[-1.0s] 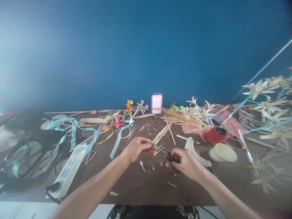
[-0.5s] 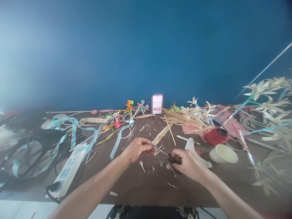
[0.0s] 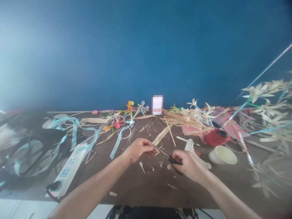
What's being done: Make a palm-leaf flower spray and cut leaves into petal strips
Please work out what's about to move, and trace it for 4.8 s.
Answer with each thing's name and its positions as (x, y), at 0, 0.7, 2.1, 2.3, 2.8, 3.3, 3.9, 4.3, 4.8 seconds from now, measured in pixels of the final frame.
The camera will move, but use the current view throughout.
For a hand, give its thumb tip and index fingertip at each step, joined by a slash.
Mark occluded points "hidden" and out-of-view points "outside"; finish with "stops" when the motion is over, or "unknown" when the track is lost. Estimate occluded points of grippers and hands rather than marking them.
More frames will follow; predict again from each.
black-handled scissors: (169, 158) (171, 160) (173, 162) (173, 161) (172, 162) (174, 162) (170, 162) stops
small palm-leaf petal piece: (153, 146) (153, 147) (152, 149) (152, 148) (152, 145) (151, 147) (149, 141) (150, 142) (151, 143)
left hand: (155, 148)/(155, 150) (153, 148)/(153, 151) (153, 151)/(151, 153) (153, 150)/(151, 151) (153, 146)/(153, 148) (151, 149)/(152, 151) (149, 143)/(149, 143) (150, 143)/(149, 142) (152, 144)/(152, 143)

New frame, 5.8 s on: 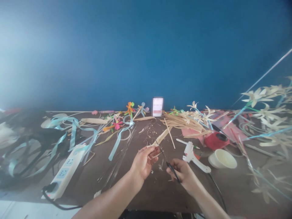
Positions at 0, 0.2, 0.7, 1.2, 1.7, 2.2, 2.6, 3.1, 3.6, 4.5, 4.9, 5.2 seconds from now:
black-handled scissors: (168, 164) (169, 164) (171, 167) (170, 167) (171, 165) (172, 165) (172, 165) (173, 166) (172, 166) (172, 167) (170, 171) (160, 174)
small palm-leaf petal piece: (153, 146) (153, 146) (153, 147) (152, 148) (152, 149) (151, 149) (151, 150) (151, 151) (151, 151) (152, 151) (149, 149) (147, 148)
left hand: (155, 147)/(155, 146) (154, 148)/(155, 147) (154, 148)/(154, 148) (155, 150)/(155, 150) (155, 151)/(156, 152) (154, 151)/(156, 154) (154, 153)/(155, 155) (154, 154)/(155, 157) (152, 153)/(154, 155) (153, 152)/(154, 156) (147, 148)/(150, 151) (145, 147)/(148, 149)
right hand: (166, 169)/(172, 172) (166, 170)/(174, 172) (168, 174)/(176, 174) (168, 172)/(176, 173) (172, 173)/(181, 173) (174, 174)/(182, 172) (174, 176)/(183, 173) (176, 176)/(183, 174) (175, 175)/(183, 174) (173, 176)/(183, 176) (168, 173)/(175, 177) (165, 181)/(169, 180)

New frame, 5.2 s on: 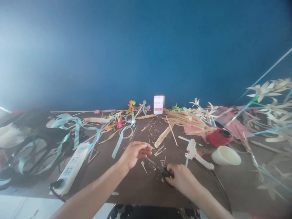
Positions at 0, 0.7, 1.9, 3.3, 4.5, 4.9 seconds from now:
black-handled scissors: (162, 171) (170, 163) (169, 162) (167, 162) stops
left hand: (147, 144)/(150, 147) (147, 146)/(148, 142) (149, 145)/(151, 140) (150, 145)/(151, 145) (150, 147)/(152, 148) (149, 149)/(151, 149)
right hand: (167, 178)/(172, 177) (168, 166)/(171, 172) (166, 168)/(170, 175) (167, 173)/(174, 174) stops

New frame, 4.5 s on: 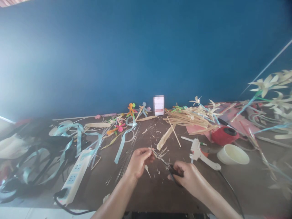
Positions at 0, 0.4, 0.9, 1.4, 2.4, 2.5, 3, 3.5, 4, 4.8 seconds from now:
black-handled scissors: (169, 168) (169, 169) (166, 168) (162, 160) (160, 168) stops
small palm-leaf petal piece: (153, 152) (153, 153) (147, 151) (151, 147) (152, 145) (152, 145) (156, 150) (155, 149) (157, 149) (160, 157)
long thin palm-leaf strip: (174, 131) (174, 131) (174, 131) (174, 131) (172, 127) (170, 128) (154, 131) (153, 133) (145, 144) (146, 144)
left hand: (152, 151)/(154, 151) (152, 152)/(154, 153) (145, 150)/(147, 150) (150, 149)/(151, 148) (154, 149)/(155, 146) (152, 148)/(154, 146) (158, 151)/(160, 148) (155, 151)/(156, 154) (156, 153)/(157, 156) (156, 161)/(156, 164)
right hand: (171, 176)/(180, 177) (170, 177)/(179, 178) (172, 175)/(176, 174) (166, 166)/(166, 157) (176, 136)/(177, 136) unknown

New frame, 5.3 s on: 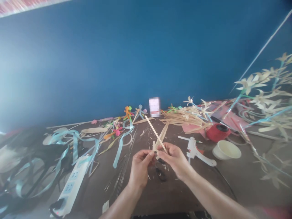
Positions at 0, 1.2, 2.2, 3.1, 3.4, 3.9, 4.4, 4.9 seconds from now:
small palm-leaf petal piece: (154, 148) (154, 151) (144, 143) (142, 133) stops
long thin palm-leaf strip: (156, 134) (145, 140) (171, 136) (171, 138) (172, 137) (162, 134) stops
wide dried palm leaf: (162, 136) (162, 136) (162, 136) (162, 136) (162, 136) (159, 128) (165, 133) (160, 133)
left hand: (153, 153)/(153, 155) (153, 153)/(152, 156) (142, 148)/(144, 148) (140, 130)/(142, 131) (152, 141)/(150, 138) (156, 140)/(157, 139) (153, 145)/(156, 149) (155, 147)/(155, 151)
right hand: (160, 150)/(160, 149) (156, 150)/(157, 159) (183, 146)/(181, 154) (180, 156)/(179, 152) (179, 152)/(180, 145) (172, 151)/(171, 142) (162, 146)/(161, 146) (160, 150)/(162, 152)

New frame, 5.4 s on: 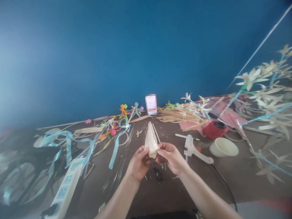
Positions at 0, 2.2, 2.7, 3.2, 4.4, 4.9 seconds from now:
wide dried palm leaf: (151, 141) (145, 146) (147, 146) (129, 136) (153, 145) (152, 147)
right hand: (157, 150)/(159, 151) (155, 153)/(155, 160) (169, 144)/(168, 147) (201, 157)/(198, 159) (160, 156)/(156, 150) (156, 153)/(152, 154)

